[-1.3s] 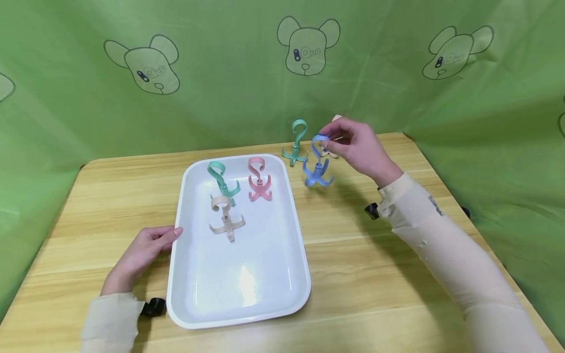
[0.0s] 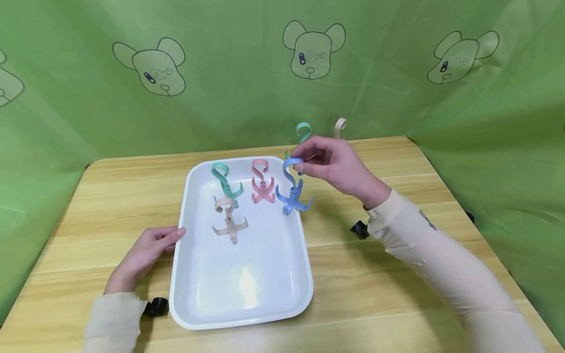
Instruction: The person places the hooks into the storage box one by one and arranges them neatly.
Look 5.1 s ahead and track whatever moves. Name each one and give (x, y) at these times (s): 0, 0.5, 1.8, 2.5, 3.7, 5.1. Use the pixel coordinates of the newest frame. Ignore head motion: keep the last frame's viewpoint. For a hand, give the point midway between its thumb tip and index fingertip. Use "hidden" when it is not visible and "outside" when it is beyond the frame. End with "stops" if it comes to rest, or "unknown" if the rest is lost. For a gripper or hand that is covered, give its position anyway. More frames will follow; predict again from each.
blue plastic hook: (295, 191) (277, 202) (269, 215) stops
right hand: (308, 164) (289, 177) (278, 195) (280, 192) (308, 166) (352, 138)

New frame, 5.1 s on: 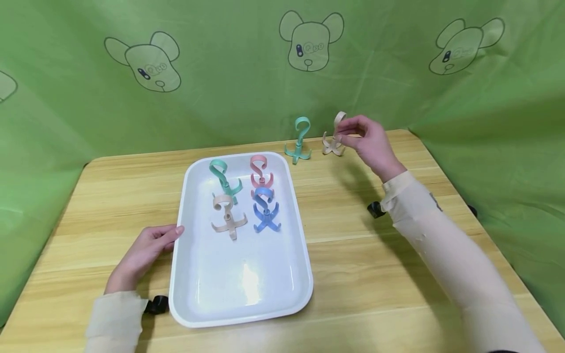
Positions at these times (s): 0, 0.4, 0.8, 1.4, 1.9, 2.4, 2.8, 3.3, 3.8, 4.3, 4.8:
beige plastic hook: (335, 136) (335, 136) (335, 136) (336, 137) (336, 137) (337, 139) (344, 140) (343, 142) (344, 146) (340, 154) (335, 163)
right hand: (351, 132) (357, 123) (357, 115) (355, 118) (353, 119) (354, 119) (361, 118) (361, 122) (361, 125) (358, 132) (352, 142)

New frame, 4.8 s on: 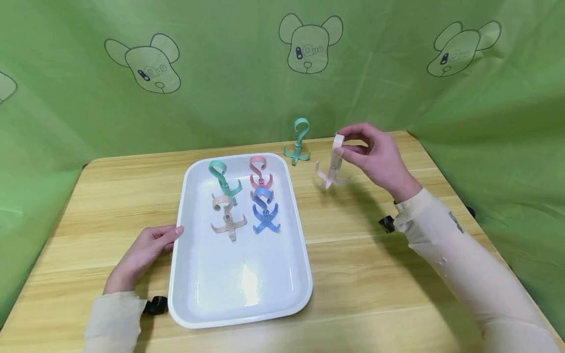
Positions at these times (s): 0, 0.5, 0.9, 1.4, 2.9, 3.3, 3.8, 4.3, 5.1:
beige plastic hook: (335, 165) (332, 171) (328, 175) (317, 191) (266, 230) (252, 245) (238, 255) stops
right hand: (351, 143) (350, 150) (345, 155) (333, 171) (272, 215) (257, 230) (242, 244) (238, 244) (237, 241)

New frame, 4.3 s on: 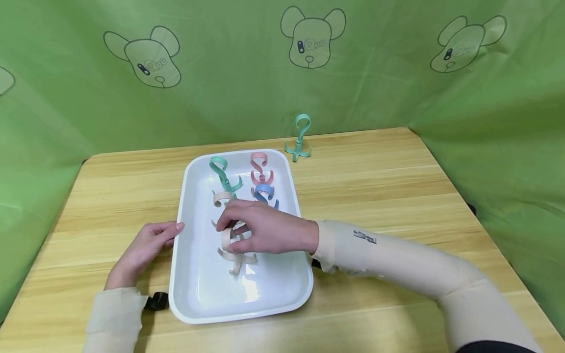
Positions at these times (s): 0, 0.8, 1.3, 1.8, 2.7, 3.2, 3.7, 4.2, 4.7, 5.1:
right hand: (239, 240) (238, 238) (249, 217) (269, 196) (301, 165) (313, 154) (321, 140) (326, 132) (328, 125) (324, 121)

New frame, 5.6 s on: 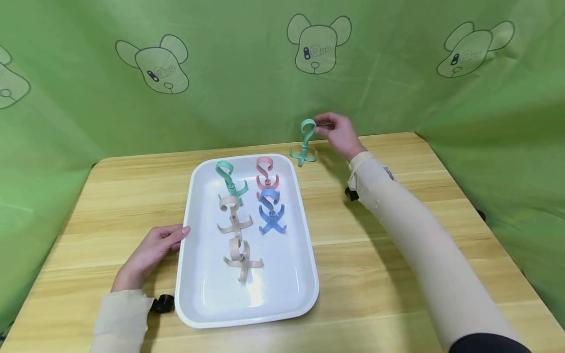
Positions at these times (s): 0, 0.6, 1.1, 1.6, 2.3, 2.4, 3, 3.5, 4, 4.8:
green plastic hook: (305, 144) (309, 145) (317, 144) (323, 150) (324, 164) (324, 165) (327, 172) (318, 184) (305, 200) (287, 225)
right hand: (327, 126) (328, 126) (337, 124) (343, 129) (342, 140) (343, 141) (347, 148) (340, 159) (329, 175) (304, 204)

